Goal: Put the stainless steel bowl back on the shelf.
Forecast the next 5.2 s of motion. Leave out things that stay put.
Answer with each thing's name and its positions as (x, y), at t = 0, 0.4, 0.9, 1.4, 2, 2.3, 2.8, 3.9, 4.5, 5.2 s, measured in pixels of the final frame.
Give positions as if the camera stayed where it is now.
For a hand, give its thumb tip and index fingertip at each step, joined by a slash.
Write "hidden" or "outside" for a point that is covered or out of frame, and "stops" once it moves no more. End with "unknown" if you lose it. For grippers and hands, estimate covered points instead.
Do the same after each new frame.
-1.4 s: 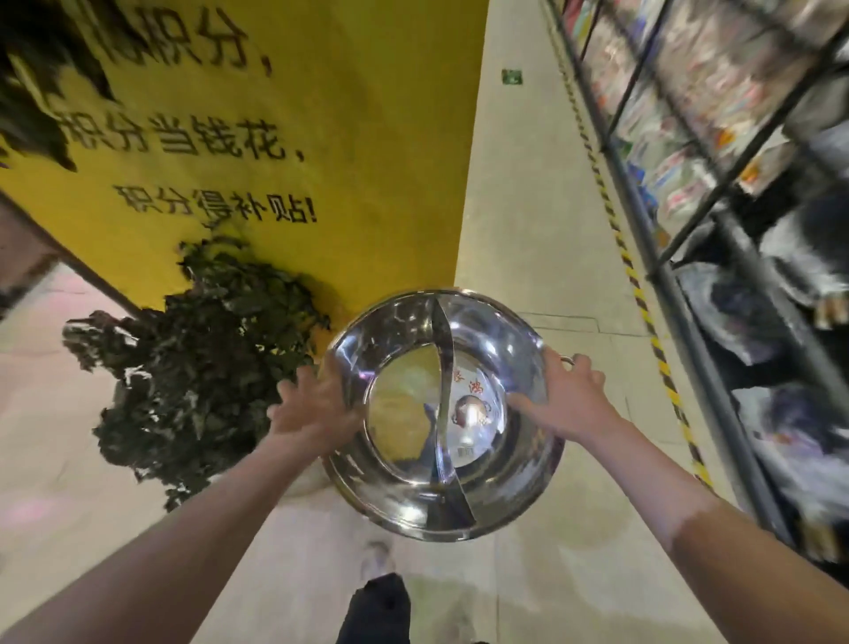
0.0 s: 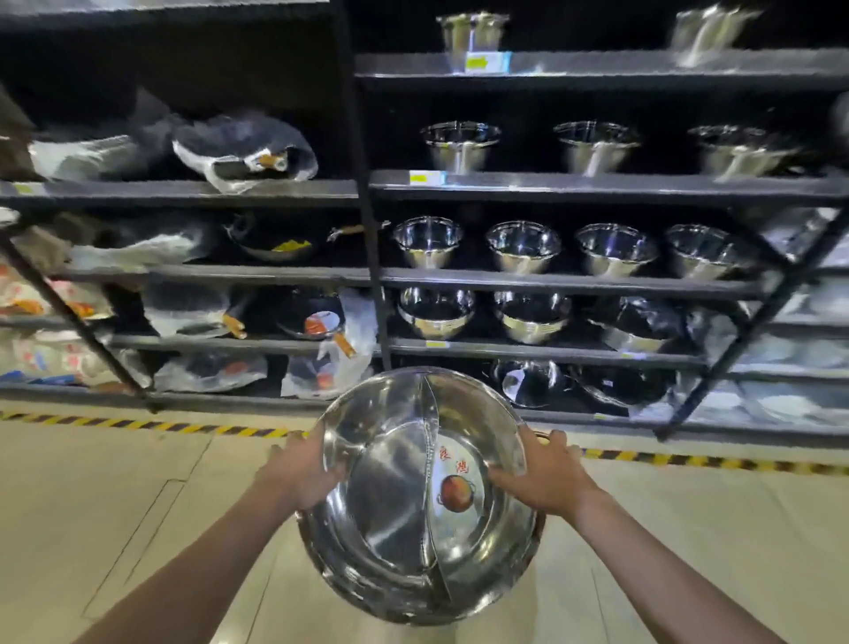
divided stainless steel hot pot: (422, 495) (456, 441) (435, 385) (456, 389) (455, 403) (454, 395) (447, 385) (443, 371) stops
left hand: (349, 461)/(326, 425) (402, 414)/(375, 397) (396, 379)/(381, 375) (426, 387)/(412, 389) (421, 401)/(419, 401) (420, 397)/(419, 391) (433, 426)/(431, 420) (438, 413)/(438, 401) (433, 418)/(443, 397) (438, 419)/(445, 393)
right hand: (488, 467)/(519, 424) (510, 421)/(534, 396) (482, 381)/(499, 385) (490, 394)/(499, 394) (487, 406)/(495, 400) (485, 399)/(494, 393) (479, 391)/(485, 382) (479, 412)/(480, 405) (506, 420)/(507, 397) (523, 420)/(527, 398)

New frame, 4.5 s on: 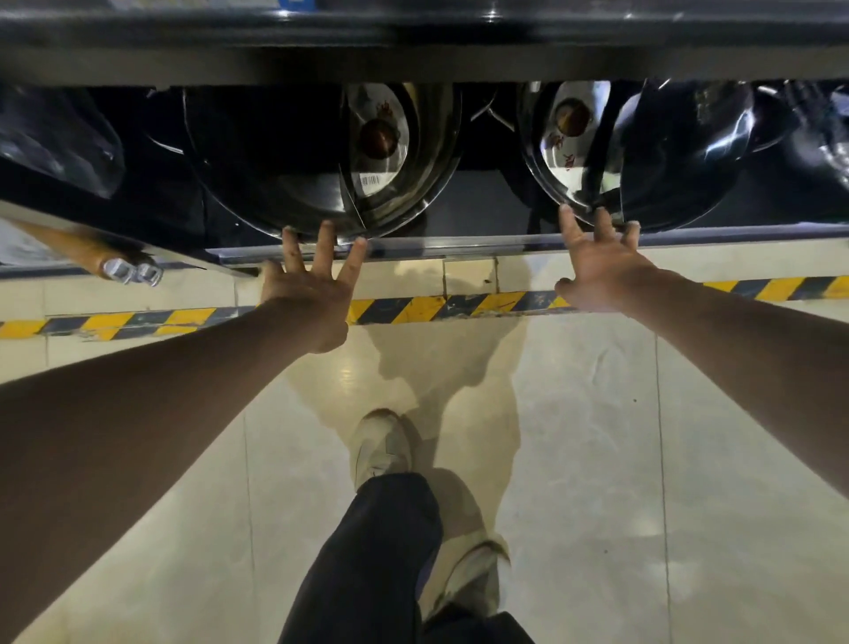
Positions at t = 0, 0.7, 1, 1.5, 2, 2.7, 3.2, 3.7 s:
divided stainless steel hot pot: (322, 143) (340, 156) (340, 156) (340, 156) (340, 156) (340, 156) hidden hidden
divided stainless steel hot pot: (634, 143) (637, 147) (632, 152) (622, 156) (634, 156) (723, 184) stops
left hand: (332, 312)/(357, 231) (351, 312)/(361, 224) (355, 321)/(363, 235) (363, 318)/(370, 236) (370, 334)/(380, 246) outside outside outside
right hand: (558, 288)/(566, 204) (610, 287)/(637, 207) (627, 302)/(654, 221) (627, 298)/(664, 225) (637, 298)/(675, 227) outside outside outside

